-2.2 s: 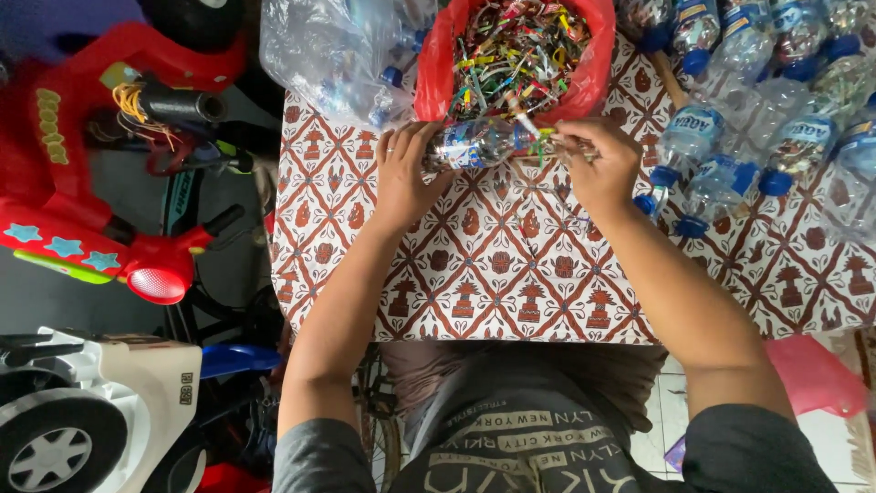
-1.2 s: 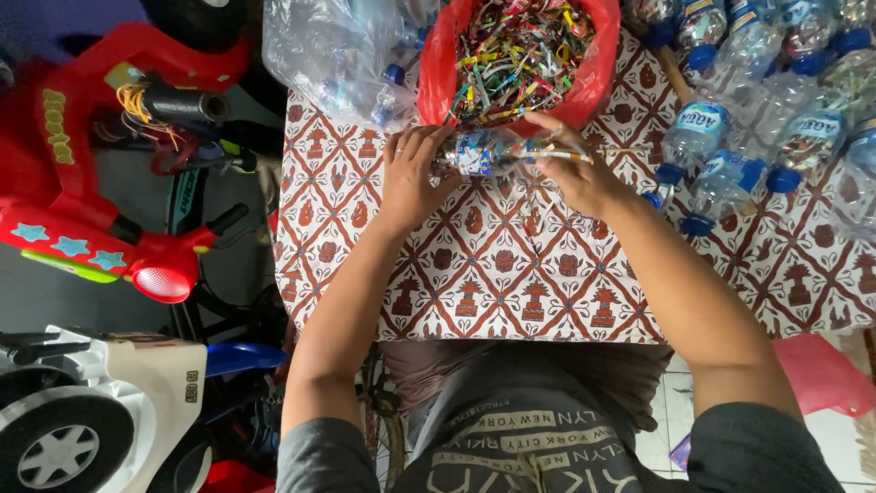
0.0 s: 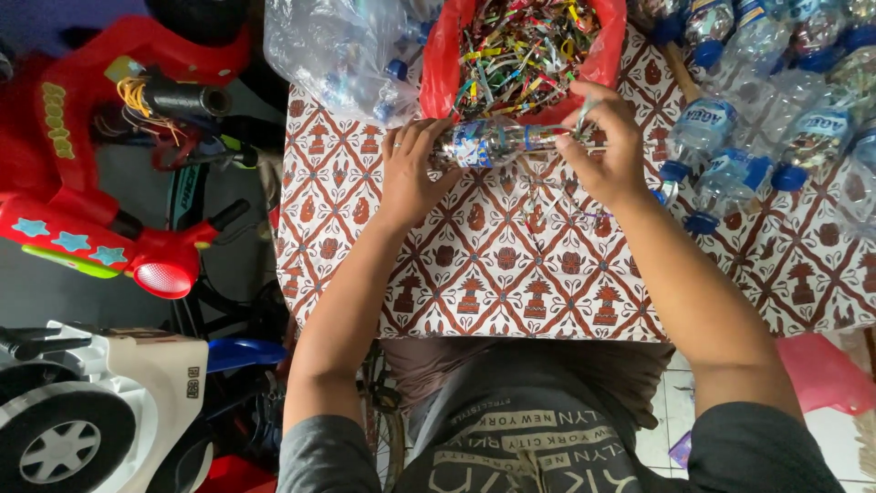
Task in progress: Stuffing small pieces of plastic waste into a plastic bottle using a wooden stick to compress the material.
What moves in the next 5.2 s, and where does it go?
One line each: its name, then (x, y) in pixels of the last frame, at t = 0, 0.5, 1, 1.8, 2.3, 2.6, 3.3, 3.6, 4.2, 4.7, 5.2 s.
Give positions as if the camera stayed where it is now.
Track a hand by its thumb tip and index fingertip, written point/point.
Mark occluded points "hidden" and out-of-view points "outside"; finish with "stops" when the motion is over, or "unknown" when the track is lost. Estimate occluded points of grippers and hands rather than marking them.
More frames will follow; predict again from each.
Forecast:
right hand: (560, 135)/(566, 124) (534, 164)/(533, 148) (552, 149)/(552, 148) (524, 174)/(531, 164) (550, 153)/(539, 134) (566, 142)/(550, 130) (550, 116)/(522, 90) (546, 109)/(533, 101) (537, 125)/(529, 122) (512, 163)/(508, 135) (552, 120)/(566, 82)

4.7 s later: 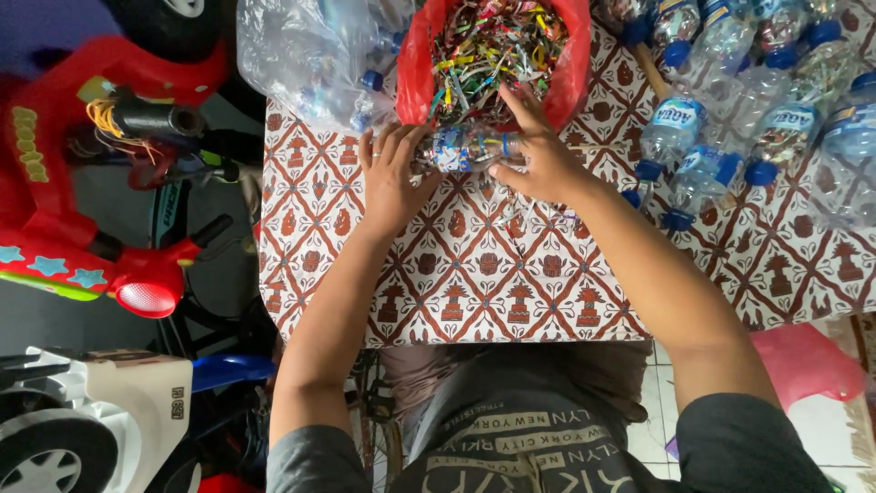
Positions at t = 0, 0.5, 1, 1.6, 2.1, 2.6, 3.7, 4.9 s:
right hand: (491, 168)/(486, 141) (524, 125)/(537, 87) (491, 170)/(500, 161) (520, 133)/(517, 119) (513, 143)/(500, 100) (524, 134)/(519, 132) (536, 129)/(520, 131) (528, 120)/(513, 116)

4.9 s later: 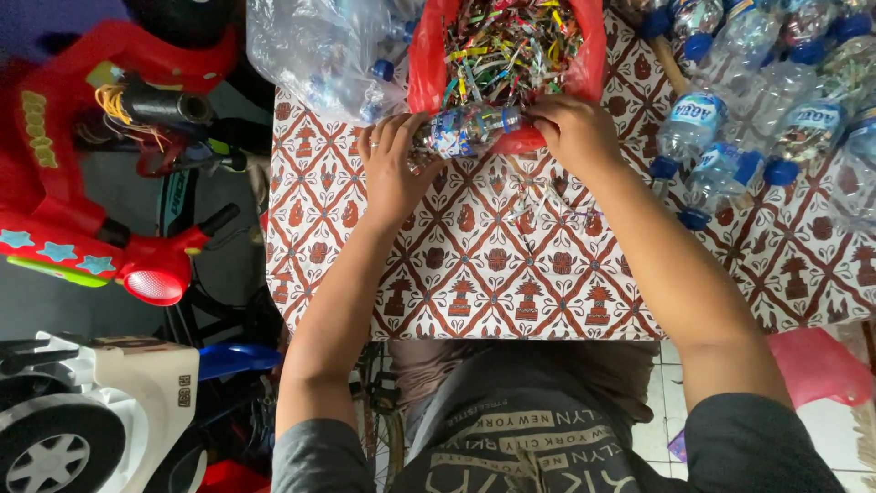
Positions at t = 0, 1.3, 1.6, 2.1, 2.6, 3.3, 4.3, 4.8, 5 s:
handful of colorful plastic strips: hidden (554, 87) (535, 119) (504, 170) (510, 177) stops
left hand: (443, 160)/(423, 114) (444, 158)/(422, 113) (438, 153)/(412, 109) (435, 157)/(407, 107) (433, 154)/(409, 108) (436, 155)/(415, 110) (447, 163)/(423, 112) (448, 172)/(434, 119) (446, 162)/(430, 116)
right hand: (540, 114)/(525, 110) (578, 75)/(567, 70) (560, 98)/(552, 98) (534, 163)/(500, 150) (552, 105)/(547, 108) (561, 107)/(561, 66) (519, 122)/(520, 112) (511, 151)/(505, 100) (541, 111)/(538, 88)

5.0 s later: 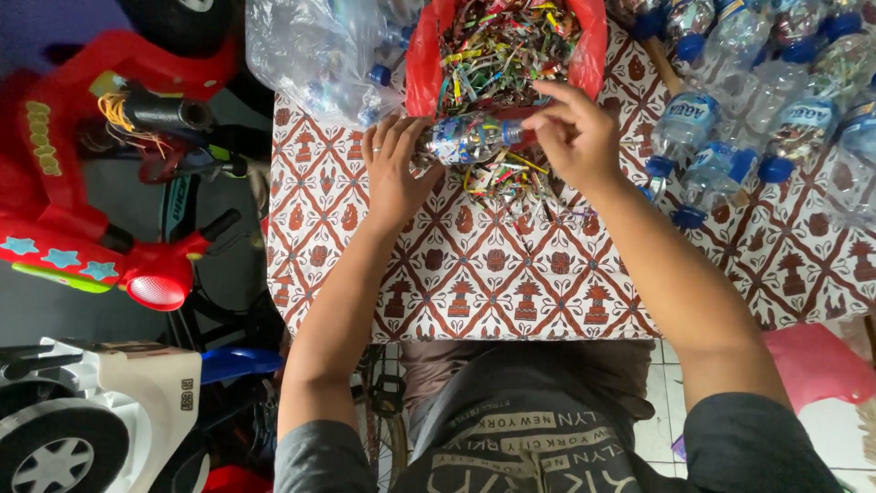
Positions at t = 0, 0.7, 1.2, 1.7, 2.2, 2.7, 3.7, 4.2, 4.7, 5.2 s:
right hand: (536, 113)/(532, 89) (526, 127)/(522, 111) (516, 147)/(506, 142) (543, 103)/(539, 96) (541, 117)/(523, 101) (528, 123)/(526, 116) (525, 126)/(531, 126) (527, 126)/(531, 104) (513, 170)/(494, 105) (533, 122)/(537, 99)

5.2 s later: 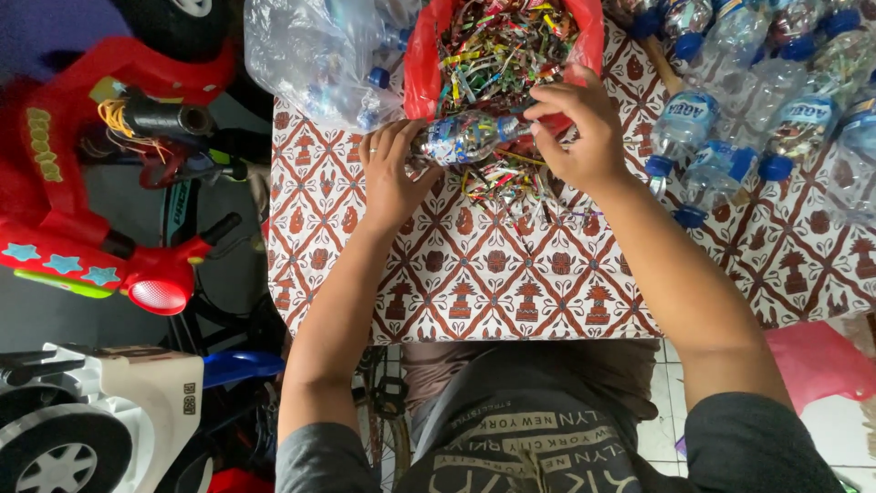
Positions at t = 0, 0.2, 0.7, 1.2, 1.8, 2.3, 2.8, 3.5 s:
clear plastic bottle partly filled with scraps: (463, 137) (463, 138) (474, 151) (467, 143) stops
thin wooden stick: hidden hidden hidden hidden hidden hidden (553, 146) (542, 130)
right hand: (531, 121)/(535, 99) (521, 143)/(516, 131) (504, 173)/(504, 169) (511, 162)/(512, 147) (532, 179)/(542, 166) (540, 167)/(539, 161) (557, 203)/(570, 191) (557, 137)/(551, 128)

